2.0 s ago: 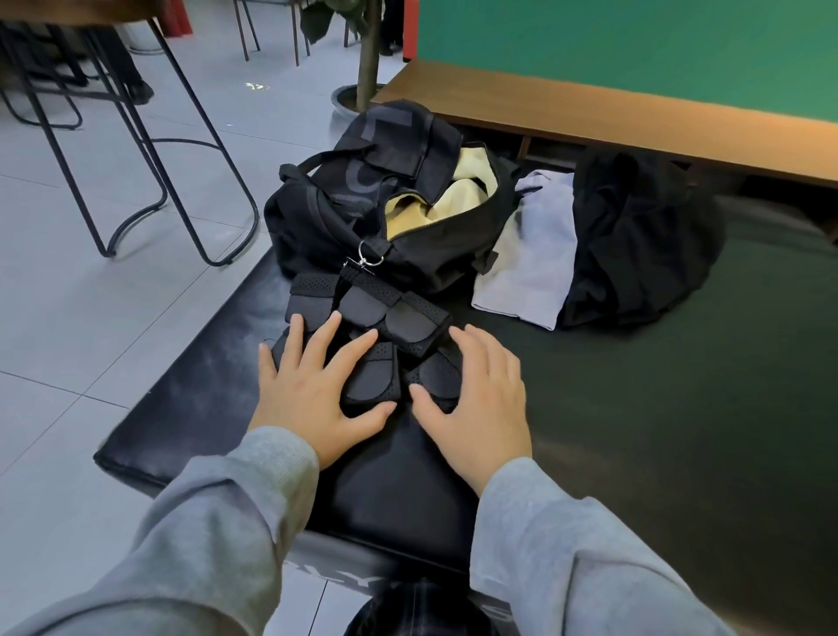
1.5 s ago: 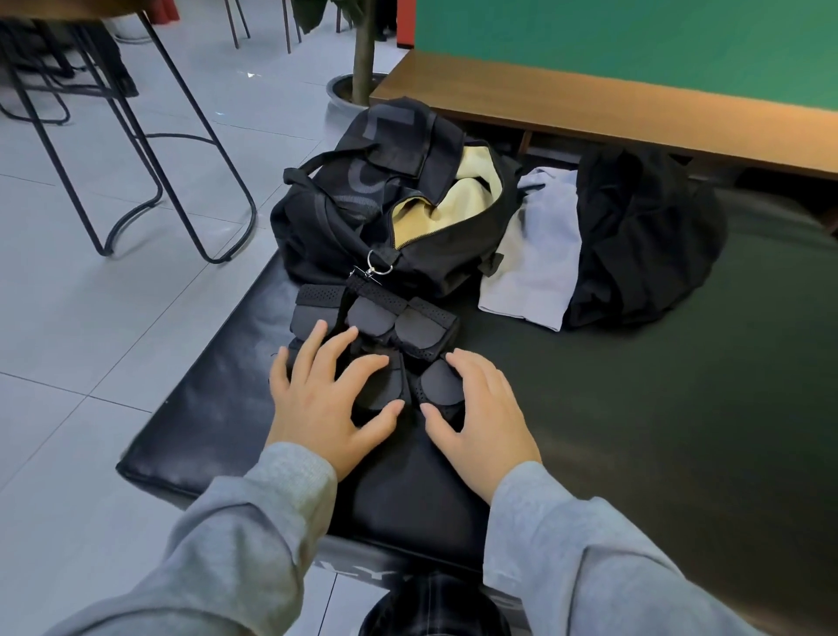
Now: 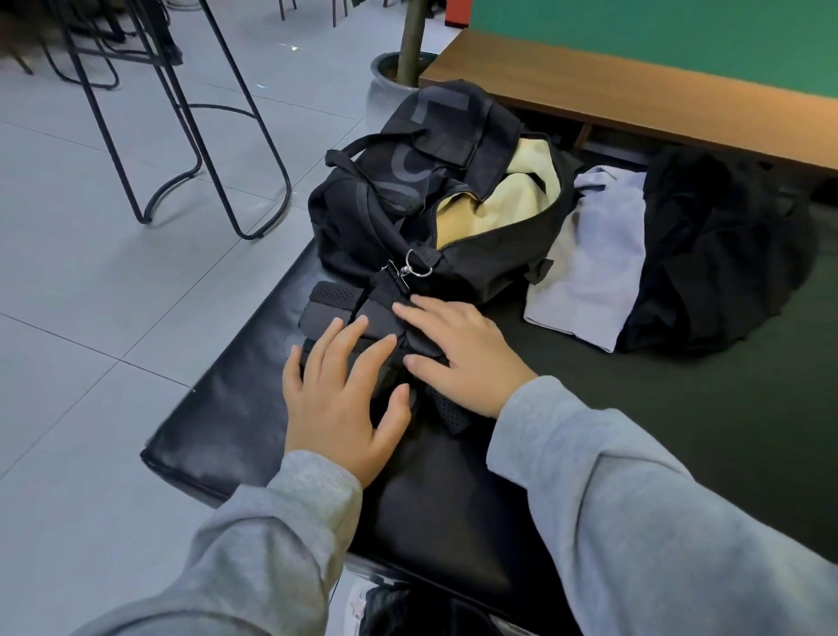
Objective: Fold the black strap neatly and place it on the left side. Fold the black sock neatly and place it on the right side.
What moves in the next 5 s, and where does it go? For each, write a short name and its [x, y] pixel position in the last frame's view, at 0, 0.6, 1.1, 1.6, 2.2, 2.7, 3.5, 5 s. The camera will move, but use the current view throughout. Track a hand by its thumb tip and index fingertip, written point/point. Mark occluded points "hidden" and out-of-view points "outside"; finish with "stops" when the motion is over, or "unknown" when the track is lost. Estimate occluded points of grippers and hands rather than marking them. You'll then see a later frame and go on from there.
black sock with gray ring: [738, 273] [738, 273] [738, 273] [738, 273] [741, 282] [739, 372] [758, 474] [738, 466]
folded black strap: [426, 341] [408, 343] stops
folded black strap: [380, 317] [358, 321] [348, 325] stops
folded black strap: [329, 309] [302, 310] stops
folded black strap: [390, 391] [369, 399] [351, 407] stops
folded black strap: [343, 366] [310, 378] stops
left hand: [397, 381]/[387, 337] [365, 368]/[362, 338] [541, 448]/[562, 409] [620, 460]/[592, 403] [617, 459]/[593, 409] [618, 465]/[593, 410] [639, 557]/[695, 536] [697, 546]/[738, 538]
right hand: [403, 352]/[393, 295] [441, 335]/[434, 278] [697, 465]/[701, 417] [696, 390]/[697, 343] [689, 344]/[685, 342] [680, 444]/[678, 413] [779, 586]/[758, 528] [776, 548]/[770, 498]

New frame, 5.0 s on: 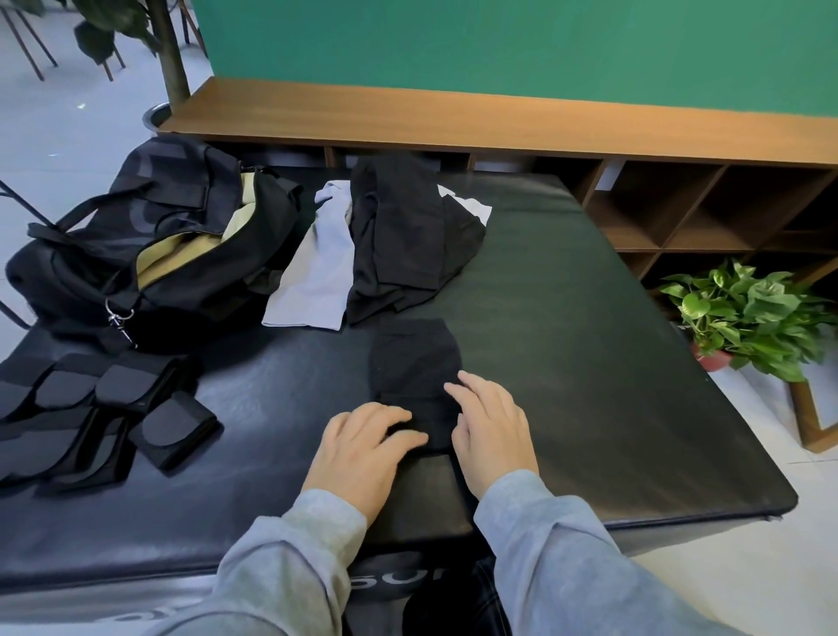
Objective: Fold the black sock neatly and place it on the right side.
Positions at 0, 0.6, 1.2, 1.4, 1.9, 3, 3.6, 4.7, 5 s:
black sock with gray ring: [415, 380] [440, 390] [421, 392] [420, 392] [415, 385] [421, 384] stops
left hand: [386, 448]/[417, 430] [409, 449]/[402, 422] [384, 428]/[367, 393] [395, 430]/[378, 385] [414, 456]/[410, 429] [377, 407]/[363, 384] [370, 421]/[380, 403] [424, 453]/[405, 415] [408, 440]/[406, 410]
right hand: [461, 427]/[448, 394] [463, 413]/[453, 401] [459, 410]/[442, 423] [461, 412]/[448, 408] [465, 443]/[437, 411] [458, 403]/[460, 428] [465, 417]/[467, 407] [464, 417]/[475, 394] [447, 413]/[452, 378]

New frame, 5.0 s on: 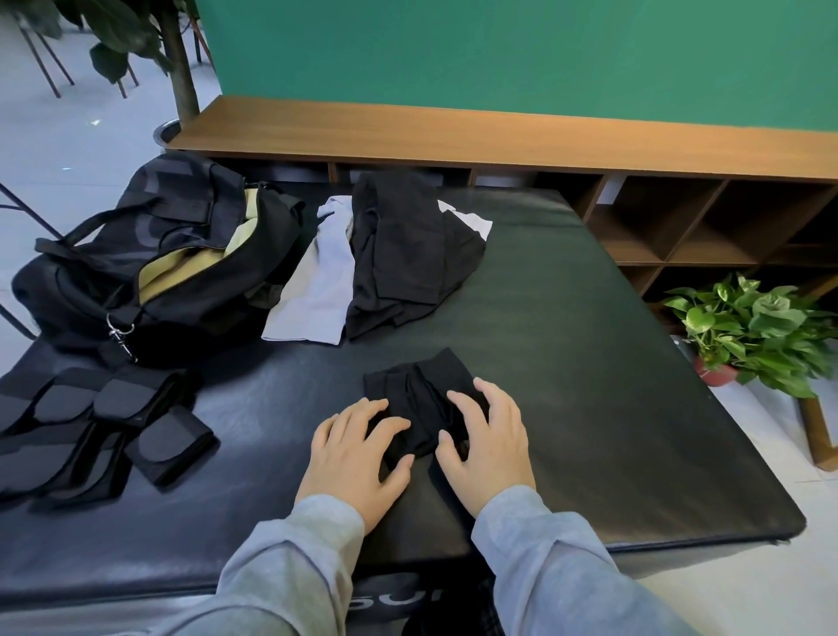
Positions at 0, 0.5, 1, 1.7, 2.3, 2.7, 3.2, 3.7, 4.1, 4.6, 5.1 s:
black sock with gray ring: [423, 404] [417, 410] [429, 404] [420, 421] [427, 409] [428, 406] [428, 412] [421, 412] [448, 386] [575, 308] [581, 302]
left hand: [405, 457]/[403, 427] [364, 464]/[400, 416] [373, 447]/[390, 418] [395, 432]/[398, 415] [398, 396]/[372, 358] [401, 392]/[386, 357] [408, 393]/[386, 411] [392, 386]/[375, 392] [379, 387]/[380, 391] [390, 393]/[384, 395] [397, 390]/[388, 394]
right hand: [445, 430]/[450, 394] [445, 448]/[435, 409] [386, 474]/[412, 421] [448, 429]/[435, 418] [456, 398]/[459, 402] [465, 388]/[465, 395] [463, 391]/[466, 396] [468, 409]/[454, 392] [443, 413]/[420, 396] [538, 328]/[570, 303] [522, 337]/[546, 295]

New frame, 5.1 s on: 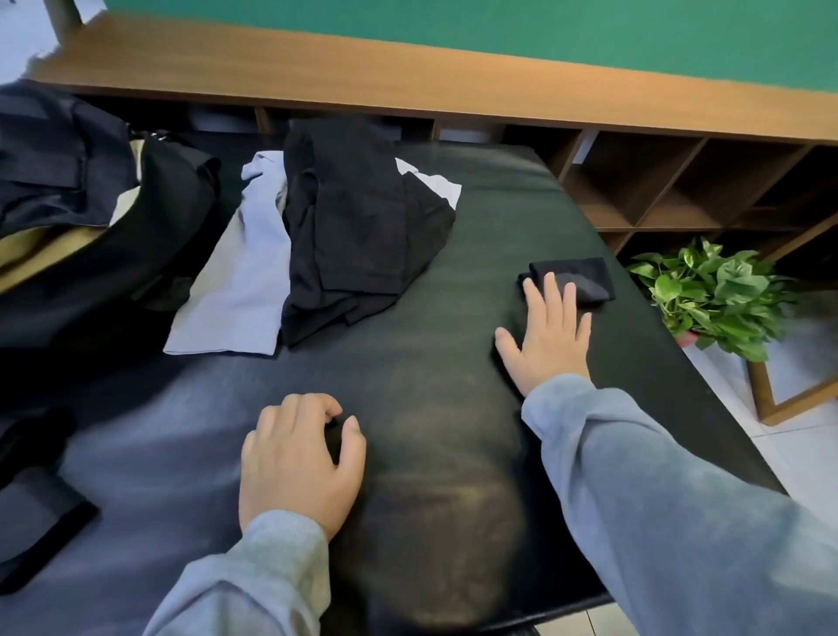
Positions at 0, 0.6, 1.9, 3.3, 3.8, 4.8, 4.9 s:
black sock with gray ring: [356, 210] [356, 210] [373, 342] [350, 479] [353, 466] [379, 453] [380, 453]
left hand: [350, 421]/[339, 420] [347, 369]/[349, 310] [380, 423]/[392, 415] [317, 576]/[302, 559] [323, 571]/[359, 549] [311, 559]/[348, 529] [318, 559]/[345, 525]
right hand: [501, 330]/[529, 279] [424, 393]/[431, 351] [390, 425]/[396, 354] [410, 523]/[415, 492] [422, 502]/[411, 481] [412, 512]/[427, 454] [411, 513]/[428, 461]

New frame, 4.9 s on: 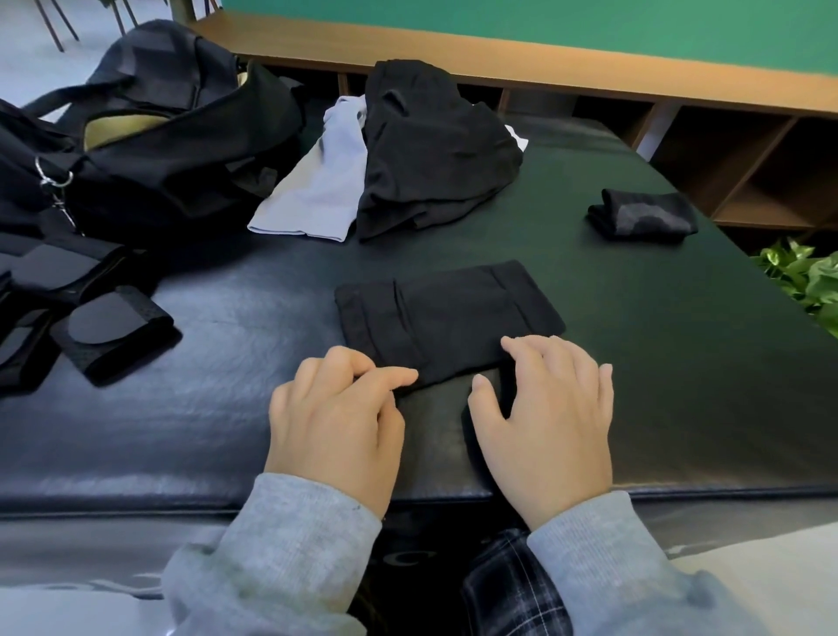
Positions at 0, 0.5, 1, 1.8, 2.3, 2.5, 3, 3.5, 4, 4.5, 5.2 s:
black sock with gray ring: [446, 323] [461, 339] [439, 348] [418, 338] [421, 344] [422, 349] [428, 355] [430, 359] [434, 377] [432, 370] [420, 368]
left hand: [381, 401]/[409, 375] [421, 394]/[395, 350] [473, 454]/[458, 372] [369, 366]/[395, 356] [400, 384]/[356, 309] [392, 376]/[348, 322] [438, 422]/[425, 378] [381, 392]/[405, 343] [381, 378]/[385, 365] [374, 355]/[368, 343] [377, 371]/[381, 354]
right hand: [477, 375]/[495, 338] [525, 364]/[509, 343] [497, 367]/[495, 360] [487, 391]/[469, 338] [483, 366]/[485, 379] [487, 374]/[496, 348] [495, 406]/[457, 332] [479, 374]/[469, 356] [486, 363]/[480, 359] [488, 328]/[485, 333] [458, 358]/[457, 332]

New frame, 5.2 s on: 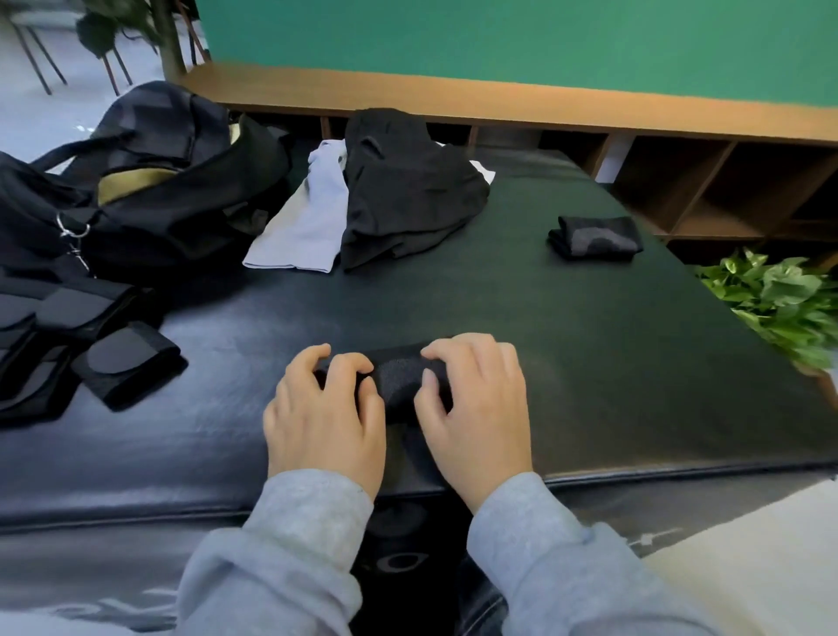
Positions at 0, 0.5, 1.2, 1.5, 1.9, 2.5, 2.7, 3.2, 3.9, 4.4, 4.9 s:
black sock with gray ring: [397, 380] [416, 368] [637, 308] [638, 297] [628, 278] stops
black sock: [412, 206] [412, 206] [412, 206] [412, 206] [412, 206] [412, 206] [412, 206] [412, 206] [415, 229] [428, 316] [440, 335]
left hand: [362, 386]/[365, 371] [383, 395]/[370, 347] [393, 406]/[377, 374] [387, 407]/[376, 380] [387, 411]/[377, 384] [396, 413]/[383, 391] [394, 385]/[401, 345] [359, 276]/[373, 243] [372, 306]/[384, 280] [357, 398]/[382, 376] [405, 398]/[376, 362]
right hand: [431, 371]/[429, 348] [414, 386]/[396, 374] [656, 313]/[638, 295] [610, 299]/[632, 293] [593, 279]/[621, 268] [499, 324]/[533, 277] [473, 341]/[501, 299] [478, 338]/[489, 313] [480, 337]/[487, 315] [467, 347]/[476, 301] [469, 357]/[451, 346]

